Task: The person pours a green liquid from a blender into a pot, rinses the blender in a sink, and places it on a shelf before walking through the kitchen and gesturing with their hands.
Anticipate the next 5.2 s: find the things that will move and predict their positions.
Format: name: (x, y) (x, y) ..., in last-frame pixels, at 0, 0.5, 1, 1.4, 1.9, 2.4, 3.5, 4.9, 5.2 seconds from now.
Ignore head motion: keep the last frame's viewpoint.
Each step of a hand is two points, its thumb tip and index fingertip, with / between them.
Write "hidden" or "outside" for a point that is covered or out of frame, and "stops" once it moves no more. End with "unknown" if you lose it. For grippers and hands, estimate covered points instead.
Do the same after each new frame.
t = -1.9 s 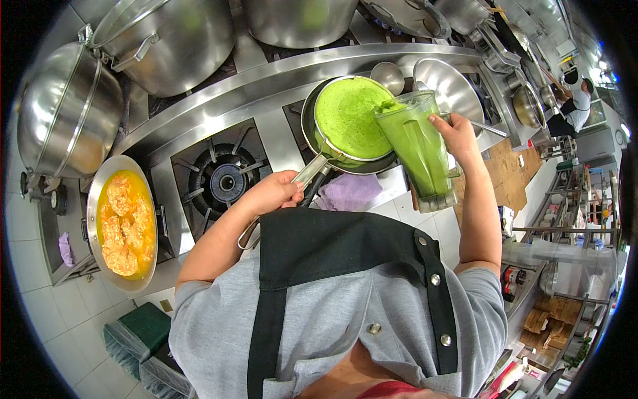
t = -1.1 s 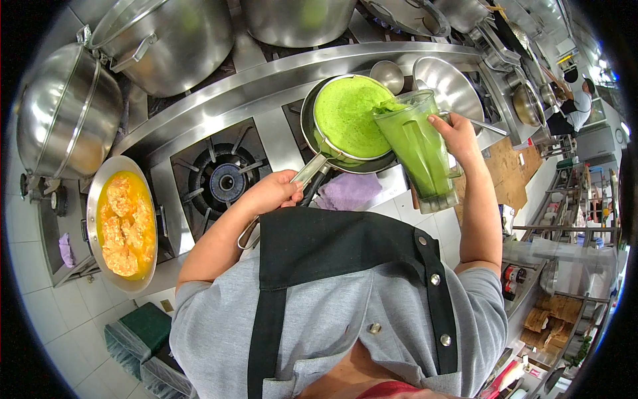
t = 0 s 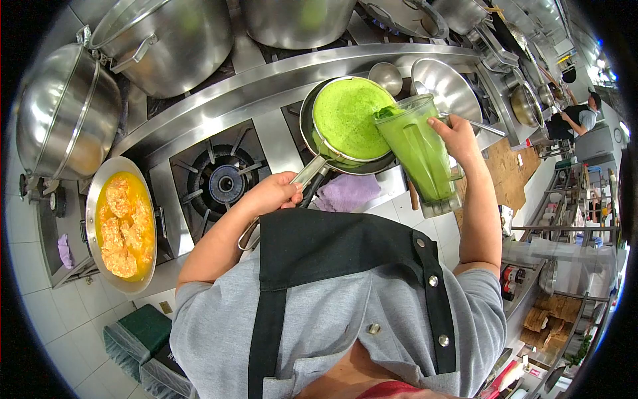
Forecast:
clear blender jar: (420, 155) (419, 151) (419, 152) (421, 147) (427, 141) (429, 152) (432, 182) (429, 193) (430, 192)
metal strainer with long handle: (354, 122) (353, 121) (354, 120) (353, 121) (358, 121) (360, 121) (368, 121) stops
right hand: (433, 122)/(441, 131) (431, 117)/(445, 131) (431, 119)/(444, 132) (442, 124)/(451, 139) (463, 148)/(460, 156) (460, 170)/(459, 180) (460, 208)/(450, 217) (454, 220)/(441, 225) (455, 220)/(442, 225)

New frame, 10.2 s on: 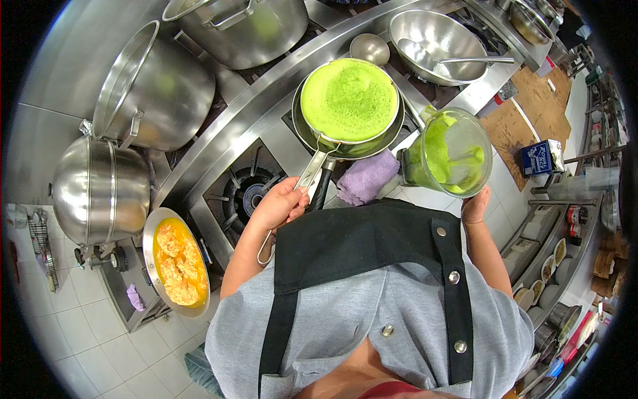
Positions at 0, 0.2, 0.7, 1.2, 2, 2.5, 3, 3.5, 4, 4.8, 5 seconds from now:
clear blender jar: (446, 155) (446, 155) (445, 154) (445, 154) (444, 146) (434, 139) (419, 119) (406, 115) (400, 108) (393, 108) (394, 108)
metal strainer with long handle: (349, 103) (349, 103) (350, 102) (350, 102) (347, 105) (335, 109) (326, 113) stops
right hand: (478, 179)/(468, 186) (479, 179)/(468, 186) (480, 178)/(468, 186) (481, 178)/(467, 186) (480, 171)/(475, 182) (477, 137)/(480, 139) (433, 81)/(454, 85) (402, 66)/(426, 68) (391, 56)/(417, 58) (381, 59)/(410, 59) (382, 59)/(409, 58)

